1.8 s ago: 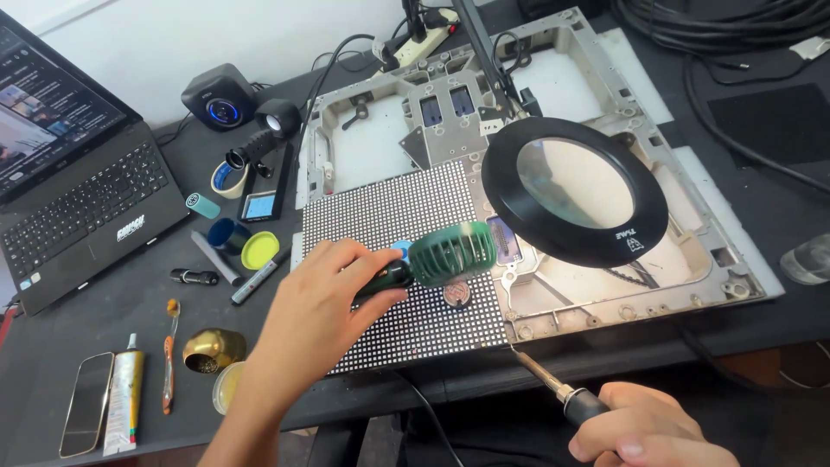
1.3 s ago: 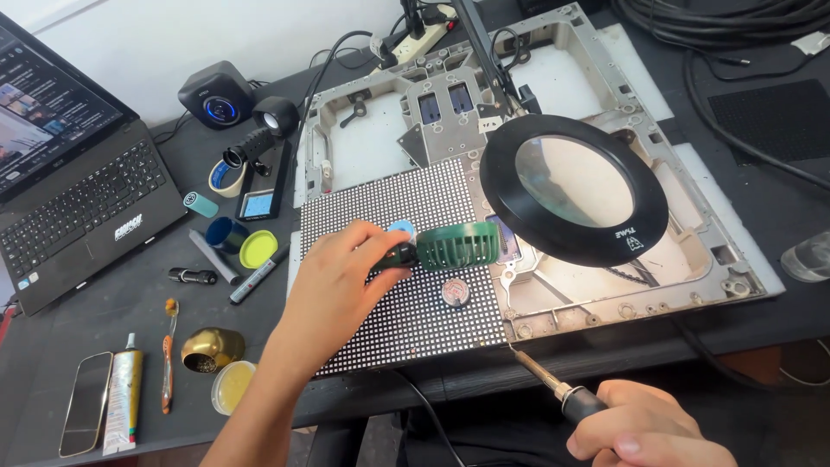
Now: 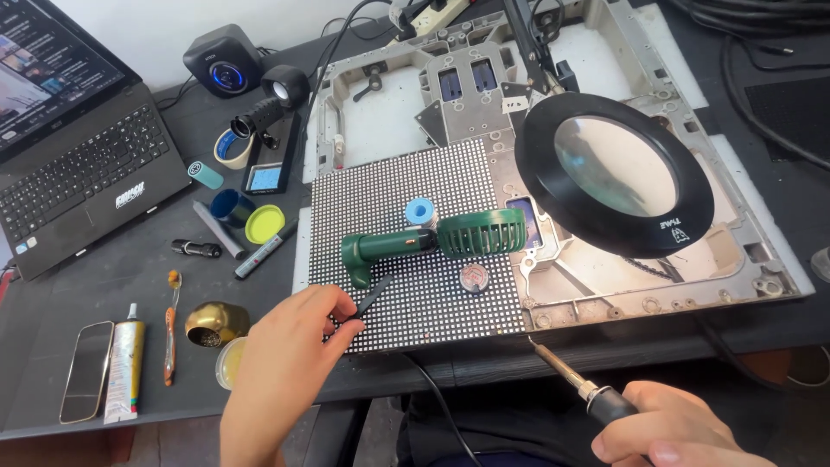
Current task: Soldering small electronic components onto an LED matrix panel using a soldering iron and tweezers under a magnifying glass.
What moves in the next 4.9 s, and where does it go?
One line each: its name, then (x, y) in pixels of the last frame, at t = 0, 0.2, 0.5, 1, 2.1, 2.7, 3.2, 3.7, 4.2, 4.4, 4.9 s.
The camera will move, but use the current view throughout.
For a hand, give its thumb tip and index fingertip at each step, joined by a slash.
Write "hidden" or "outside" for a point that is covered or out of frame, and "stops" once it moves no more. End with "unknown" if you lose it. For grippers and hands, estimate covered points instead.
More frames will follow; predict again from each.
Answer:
soldering iron: (589, 390) (588, 392) (588, 388) (599, 377) hidden (577, 439) (571, 446) (569, 444) (569, 434) (568, 433) (563, 428)
black tweezers: (366, 301) (367, 317) (374, 321) stops
blue solder wire spool: (420, 213) (420, 213) (420, 213) (433, 196) (469, 290) (496, 279) (498, 281) (495, 254) (514, 285) (519, 283) (522, 277)
left hand: (359, 325)/(344, 326) (355, 339)/(350, 327) (389, 235)/(376, 217) (443, 204)/(445, 191) (479, 323)/(485, 297) (516, 296)/(510, 286) (514, 299)/(510, 289) (500, 297)/(505, 292) (524, 307)/(517, 288) (532, 319)/(506, 292) (531, 312)/(525, 282)
right hand: (644, 408)/outside (637, 405)/outside (655, 423)/(627, 458) (628, 348)/(608, 381) unknown

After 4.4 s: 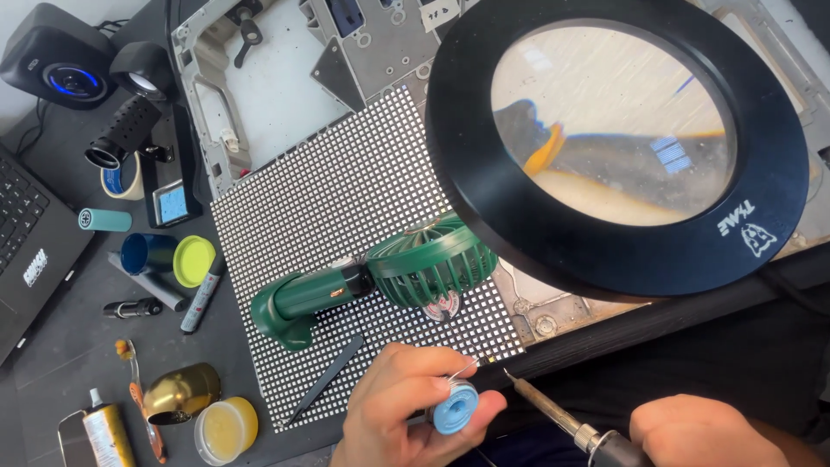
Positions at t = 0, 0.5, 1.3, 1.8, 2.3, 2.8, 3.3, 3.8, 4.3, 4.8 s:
soldering iron: (586, 437) (579, 430) (572, 430) (569, 426) (572, 431) (571, 430) (572, 431) (576, 435) stops
blue solder wire spool: (453, 406) (462, 379) (456, 378) (455, 380) (455, 382) (450, 384) (457, 384) stops
left hand: (499, 403)/(448, 385) (497, 381)/(476, 350) (491, 374)/(472, 349) (487, 375)/(469, 349) (484, 376)/(470, 352) (481, 381)/(464, 357) (488, 382)/(470, 355) stops
right hand: (649, 454)/outside (637, 439)/(645, 457) (628, 464)/(652, 451) (643, 447)/(675, 460) (635, 443)/(655, 459) (642, 447)/(660, 460) (643, 443)/(670, 463) (632, 445)/(642, 457) stops

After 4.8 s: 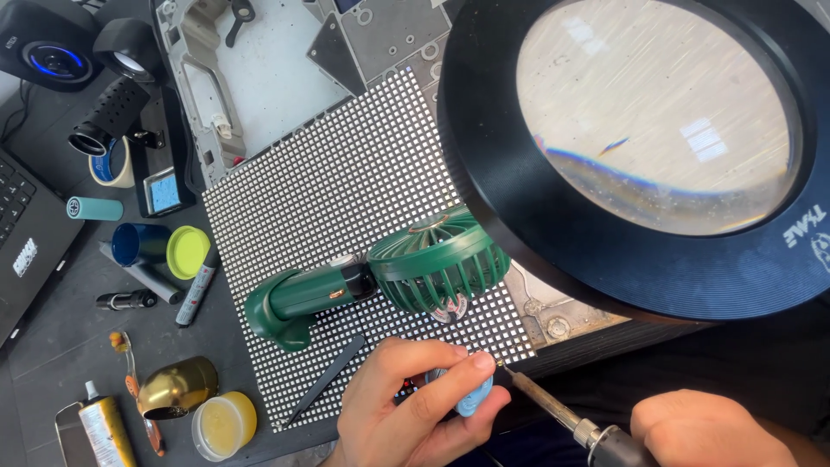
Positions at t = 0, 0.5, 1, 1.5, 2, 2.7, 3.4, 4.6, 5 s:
blue solder wire spool: (468, 393) (463, 393) (436, 418) (438, 420) (437, 421) (436, 423) (433, 424) (442, 406) (449, 389)
left hand: (501, 388)/(485, 362) (495, 393)/(477, 363) (471, 403)/(475, 370) (469, 378)/(480, 360) (464, 376)/(477, 356) (465, 376)/(476, 360) (462, 378)/(474, 360) (462, 376)/(466, 363) (487, 379)/(464, 360)

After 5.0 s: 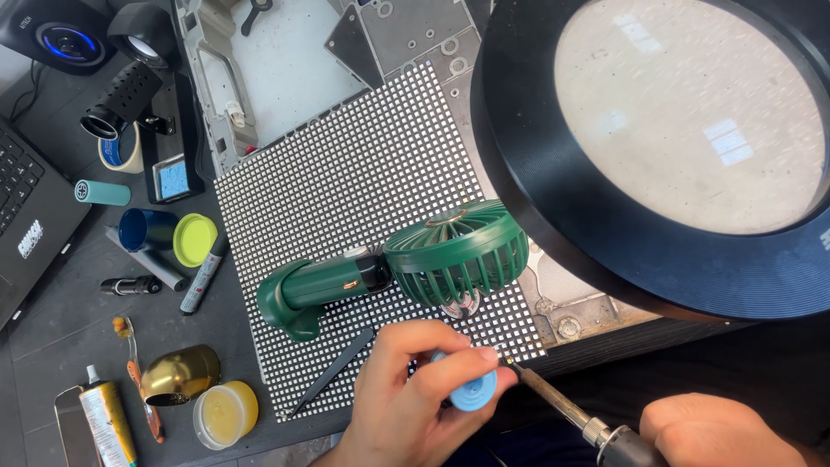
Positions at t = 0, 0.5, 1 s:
left hand: (507, 376)/(487, 356) (496, 374)/(467, 360) (496, 372)/(473, 360)

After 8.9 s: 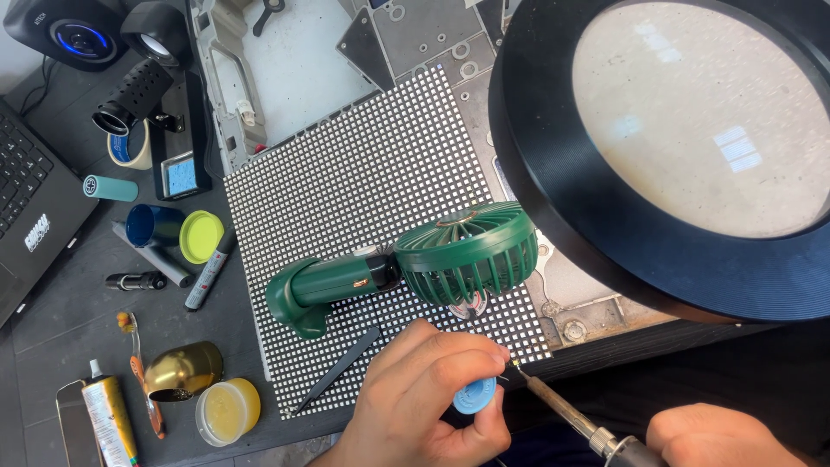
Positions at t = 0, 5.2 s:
blue solder wire spool: (475, 396) (147, 462)
brass tip cleaner pot: (183, 371) (118, 443)
left hand: (490, 381)/(500, 365) outside

